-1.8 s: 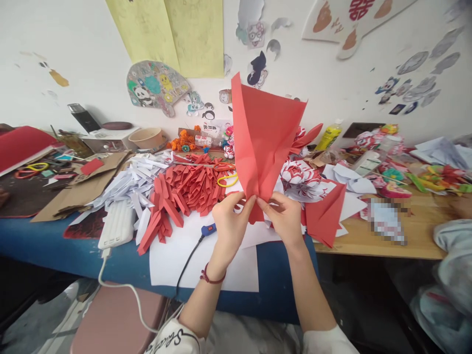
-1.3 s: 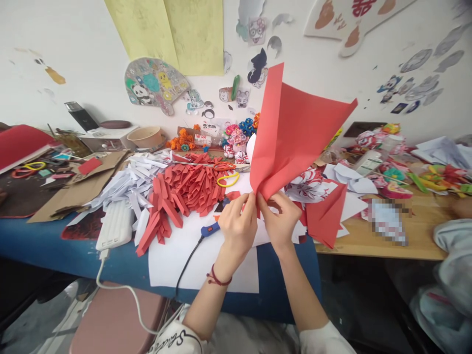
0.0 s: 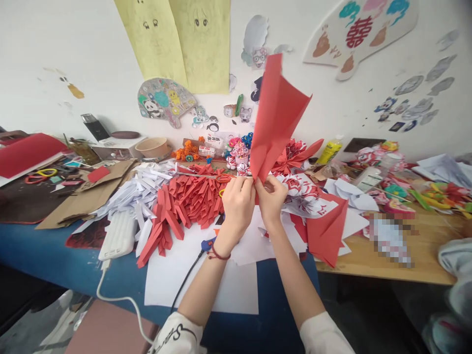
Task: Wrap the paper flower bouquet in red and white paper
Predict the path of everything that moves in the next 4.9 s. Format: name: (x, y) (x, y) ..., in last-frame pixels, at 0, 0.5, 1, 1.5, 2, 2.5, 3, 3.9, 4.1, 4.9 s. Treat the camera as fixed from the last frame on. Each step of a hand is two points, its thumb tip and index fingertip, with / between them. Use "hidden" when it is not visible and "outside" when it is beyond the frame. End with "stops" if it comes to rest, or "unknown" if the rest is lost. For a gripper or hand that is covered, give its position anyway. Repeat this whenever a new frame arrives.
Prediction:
red wrapping paper sheet: (275, 120) (262, 126) (261, 110) (234, 111) (244, 95) (262, 69) (246, 70) (231, 73) (227, 67) (193, 112)
left hand: (251, 182)/(254, 184) (237, 188)/(243, 188) (231, 179)/(237, 173) (237, 177)/(235, 182) (232, 167)/(233, 172) (247, 144)/(242, 153) (240, 134)/(236, 144) (245, 139)/(243, 144) (247, 143)/(245, 137) (197, 117)/(184, 114)
right hand: (255, 176)/(256, 185) (243, 186)/(239, 195) (236, 179)/(235, 179) (237, 177)/(233, 179) (233, 169)/(233, 170) (243, 148)/(250, 159) (237, 150)/(233, 154) (244, 140)/(246, 141) (253, 138)/(252, 144) (238, 150)/(241, 163)

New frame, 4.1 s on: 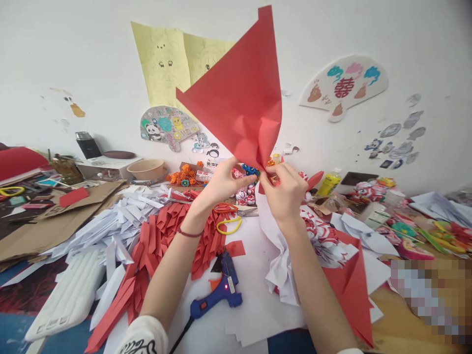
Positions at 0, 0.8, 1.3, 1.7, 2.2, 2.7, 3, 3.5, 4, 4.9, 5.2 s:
red wrapping paper sheet: (243, 98) (201, 138) (211, 128) (226, 140) (243, 172) (238, 177) (244, 189) (239, 185) (229, 191) (235, 200) (250, 194)
left hand: (260, 174)/(256, 168) (204, 143)/(190, 139) (243, 170)/(255, 160) (228, 164)/(236, 162) (223, 158)/(241, 143) (198, 159)/(207, 165) (238, 181)/(242, 162) (228, 177)/(226, 171) (252, 174)/(251, 179) (260, 177)/(262, 177) (232, 171)/(237, 178)
right hand: (266, 170)/(263, 175) (248, 182)/(250, 196) (267, 171)/(265, 174) (286, 168)/(280, 167) (284, 170)/(274, 172) (305, 169)/(289, 172) (291, 172)/(276, 177) (290, 172)/(277, 178) (279, 174)/(265, 175) (291, 172)/(276, 177) (316, 174)/(298, 175)

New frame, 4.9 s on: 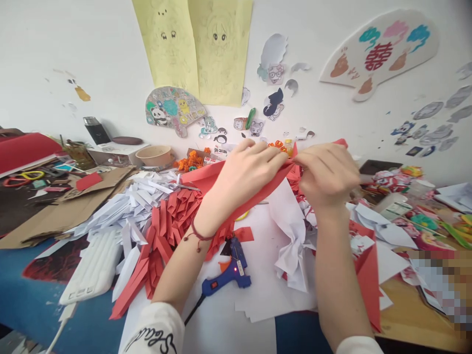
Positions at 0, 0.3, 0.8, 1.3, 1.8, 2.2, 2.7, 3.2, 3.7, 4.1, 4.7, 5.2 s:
red wrapping paper sheet: (247, 187) (263, 180) (252, 154) (246, 152) (302, 48) (288, 43) (215, 87) (211, 104) (213, 116) (228, 136) (261, 94) (294, 73)
left hand: (276, 162)/(278, 162) (244, 155)/(248, 164) (289, 161)/(276, 164) (268, 159)/(268, 170) (262, 143)/(257, 135) (281, 147)/(286, 150) (226, 121)/(221, 118) (211, 125)/(209, 123) (197, 129)/(176, 111) (212, 144)/(227, 129) (208, 132)/(215, 125) (269, 159)/(265, 170)
right hand: (312, 157)/(293, 162) (342, 159)/(319, 159) (322, 155)/(308, 158) (326, 157)/(312, 160) (323, 142)/(321, 142) (277, 155)/(275, 167) (252, 170)/(253, 182) (257, 167)/(255, 177) (263, 163)/(260, 172) (279, 157)/(274, 166) (288, 152)/(285, 158) (293, 147)/(294, 152)

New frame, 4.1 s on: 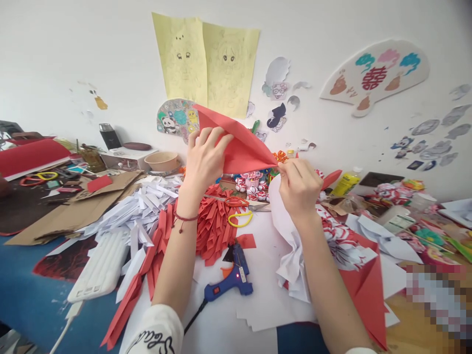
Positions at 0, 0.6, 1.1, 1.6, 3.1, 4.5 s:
red wrapping paper sheet: (236, 146) (268, 110) (298, 95) (300, 110) (297, 111) (305, 206)
red and white paper flower bouquet: (326, 238) (326, 238) (326, 238) (326, 238) (326, 238) (344, 247)
left hand: (222, 153)/(236, 140) (219, 142)/(225, 136) (273, 168)/(269, 178) (278, 192)/(281, 203) (192, 199)/(182, 192) (283, 246)/(272, 256)
right hand: (283, 167)/(278, 174) (292, 163)/(289, 168) (296, 158)/(297, 162) (301, 158)/(302, 160) (301, 156)/(302, 158) (305, 256)/(296, 249)

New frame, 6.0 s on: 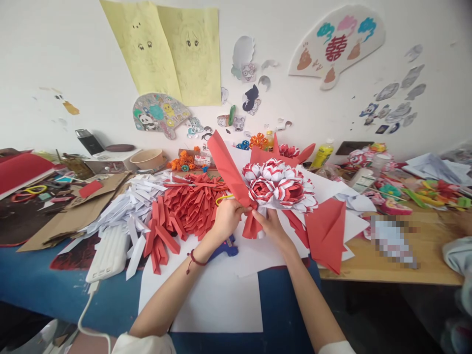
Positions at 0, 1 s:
red wrapping paper sheet: (232, 177) (240, 166)

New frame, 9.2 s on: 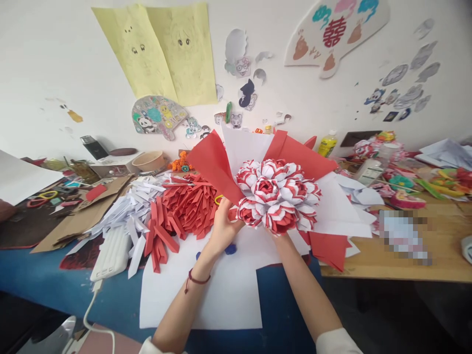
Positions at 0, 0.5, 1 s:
red wrapping paper sheet: (216, 167) (245, 147) (259, 144)
red and white paper flower bouquet: hidden (282, 184) (292, 187)
left hand: (250, 215)/(245, 197) (255, 207)/(253, 199) (259, 204)/(258, 197)

